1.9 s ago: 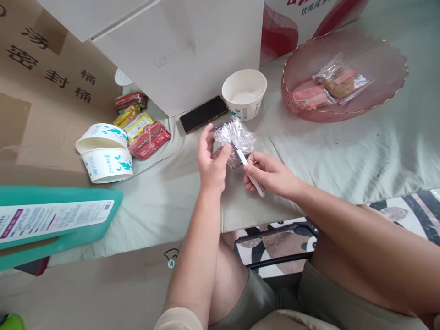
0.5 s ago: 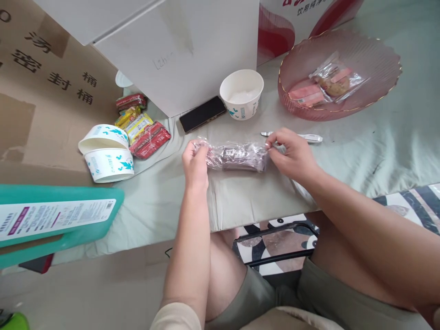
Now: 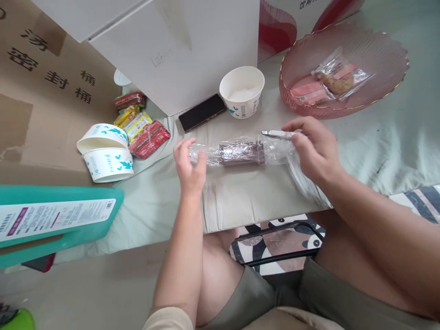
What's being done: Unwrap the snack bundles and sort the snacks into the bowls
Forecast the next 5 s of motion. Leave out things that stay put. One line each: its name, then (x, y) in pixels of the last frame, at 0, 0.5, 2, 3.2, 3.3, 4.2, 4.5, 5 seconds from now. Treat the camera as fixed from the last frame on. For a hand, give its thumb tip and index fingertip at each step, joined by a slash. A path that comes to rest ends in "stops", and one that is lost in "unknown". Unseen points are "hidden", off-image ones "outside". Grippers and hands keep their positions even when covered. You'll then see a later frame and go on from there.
bundle of brown snack packets: (241, 153) (240, 153) (243, 159) (335, 83) stops
clear plastic wrap: (237, 151) (235, 155) (225, 189) (227, 169) (227, 171) (222, 178) (236, 173) (231, 177)
left hand: (199, 154)/(195, 145) (214, 161)/(215, 164) (206, 159)/(203, 173) (204, 155)/(203, 156) (204, 156)/(203, 157) (180, 159)/(177, 172) (221, 172)/(219, 172) (219, 182)/(218, 167)
right hand: (293, 136)/(282, 135) (274, 153)/(265, 152) (244, 172)/(232, 148) (254, 168)/(242, 157) (248, 175)/(238, 167) (248, 167)/(244, 150) (253, 166)/(244, 155) (257, 196)/(248, 191)

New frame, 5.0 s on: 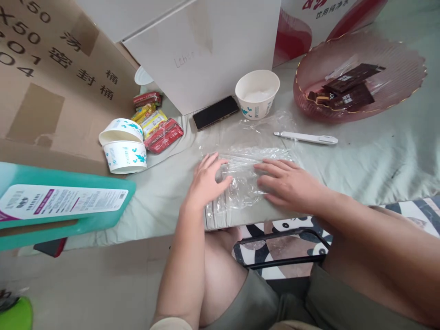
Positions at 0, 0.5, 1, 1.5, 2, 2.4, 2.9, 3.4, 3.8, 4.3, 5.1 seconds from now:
clear plastic wrap: (243, 174) (257, 161) (256, 158) (236, 157) (245, 163) (253, 158) (250, 166) (248, 170) (251, 175) (249, 180) (249, 190)
left hand: (230, 178)/(230, 164) (241, 200)/(250, 170) (227, 170)/(231, 174) (188, 163)/(189, 166) (205, 173)/(203, 176) (214, 181)/(210, 175) (204, 172)/(199, 169) (211, 173)/(209, 175) (229, 176)/(227, 157) (235, 178)/(234, 157) (240, 178)/(232, 156)
right hand: (267, 194)/(258, 188) (283, 155)/(287, 161) (291, 139)/(280, 141) (270, 182)/(258, 162) (277, 168)/(273, 171) (287, 138)/(286, 158) (286, 140)/(286, 150) (291, 142)/(289, 138) (277, 156)/(268, 156) (270, 173)/(254, 156) (269, 176)/(248, 165)

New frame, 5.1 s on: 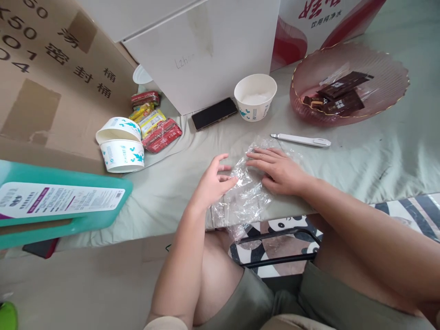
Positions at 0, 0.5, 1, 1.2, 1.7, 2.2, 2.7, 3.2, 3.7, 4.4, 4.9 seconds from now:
clear plastic wrap: (246, 190) (247, 196) (249, 176) (255, 176) (249, 173) (251, 166) (248, 166) (250, 159) (250, 156) (250, 169) (259, 162)
left hand: (238, 178)/(229, 156) (244, 177)/(246, 162) (232, 163)/(227, 150) (239, 169)/(236, 155) (227, 159)/(226, 164) (230, 153)/(233, 157) (237, 154)/(235, 156) (236, 158)/(219, 137) (235, 163)/(232, 151) (237, 155)/(231, 160) (243, 155)/(258, 162)
right hand: (266, 176)/(245, 165) (267, 176)/(247, 165) (271, 162)/(271, 131) (272, 157)/(265, 144) (262, 162)/(266, 151) (267, 149)/(264, 141) (262, 156)/(267, 133) (264, 159)/(257, 154) (266, 167)/(258, 147) (274, 153)/(272, 143) (256, 170)/(258, 167)

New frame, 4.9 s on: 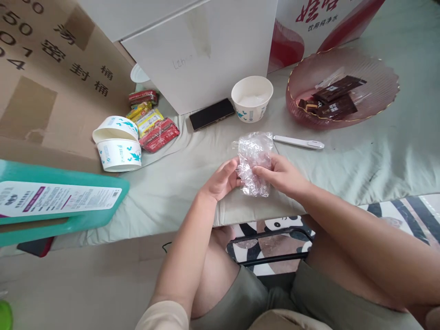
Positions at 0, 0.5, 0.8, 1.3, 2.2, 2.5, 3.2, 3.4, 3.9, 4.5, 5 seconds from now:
white utility knife: (297, 142) (297, 142) (297, 142) (297, 142) (297, 142) (297, 142) (297, 142) (297, 142) (297, 142) (276, 149) (267, 166)
clear plastic wrap: (254, 164) (254, 174) (252, 167) (248, 71) hidden hidden hidden hidden hidden hidden hidden
bundle of red snack packets: (159, 135) (159, 135) (159, 135) (159, 135) (159, 135) (159, 142) (259, 140) (253, 146) (244, 147) (237, 153) (238, 150)
clear plastic wrap: hidden hidden hidden hidden hidden hidden (252, 136) (249, 141) (239, 141) (235, 147) (236, 143)
left hand: (238, 157)/(253, 163) (239, 160)/(243, 165) (247, 173)/(245, 164) (238, 166)/(239, 161) (232, 170)/(232, 169) (234, 168)/(231, 172) (253, 167)/(253, 156) (263, 176)/(254, 145) (254, 152)/(223, 128) (243, 156)/(233, 143) (243, 160)/(237, 142)
right hand: (250, 171)/(253, 168) (264, 159)/(262, 165) (252, 169)/(256, 154) (250, 92)/(253, 89) (177, 135)/(167, 128) (169, 148)/(157, 134) (263, 140)/(255, 146) (264, 138)/(248, 147) (256, 147)/(248, 161) (274, 150)/(273, 147) (259, 153)/(258, 160)

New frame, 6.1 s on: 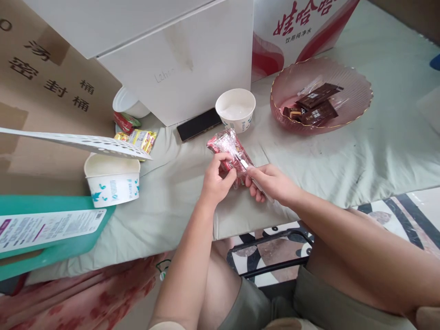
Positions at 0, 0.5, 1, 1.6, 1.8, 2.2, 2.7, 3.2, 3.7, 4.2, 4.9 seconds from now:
white utility knife: (246, 167) (249, 172) (270, 153) (282, 153) stops
bundle of red snack packets: (232, 154) (205, 148) (226, 159) (249, 170) (248, 177) (259, 171) (251, 173) (249, 179) (255, 175) (254, 178) (267, 164)
clear plastic wrap: (230, 148) (204, 147) (224, 156) (248, 167) (251, 175) (266, 163) (242, 181) (242, 189) (259, 182) (258, 174) (253, 163)
left hand: (234, 170)/(231, 161) (208, 153)/(194, 150) unknown
right hand: (240, 168)/(248, 187) (246, 172)/(254, 188) (273, 157)/(267, 147) (253, 166)/(255, 141) (262, 161)/(257, 158) (286, 145)/(290, 140) (270, 164)/(259, 165) (263, 166)/(259, 174) (282, 192)/(279, 196) (268, 183)/(272, 187) (268, 162)/(264, 162)

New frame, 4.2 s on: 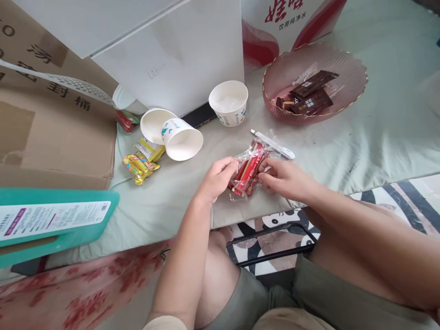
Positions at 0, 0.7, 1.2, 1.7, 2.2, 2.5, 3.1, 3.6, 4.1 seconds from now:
bundle of red snack packets: (248, 171) (261, 157) (286, 142) (325, 90) stops
clear plastic wrap: (249, 165) (241, 154) (235, 151) (247, 167) (235, 173) (246, 178) (274, 177) (279, 172) (283, 177)
left hand: (238, 160)/(234, 173) (220, 146)/(224, 160) (200, 142)/(199, 155) (220, 151)/(212, 152) (213, 168)/(205, 169) (205, 170)/(200, 174) (230, 179)/(226, 180) (226, 162)/(220, 165) (241, 198)/(231, 163)
right hand: (258, 174)/(262, 178) (257, 153)/(254, 153) (273, 149)/(282, 134) (290, 142)/(297, 102) (274, 203)/(272, 205) (303, 198)/(302, 201) (313, 190)/(318, 184) (334, 159)/(338, 167) (341, 153)/(347, 163)

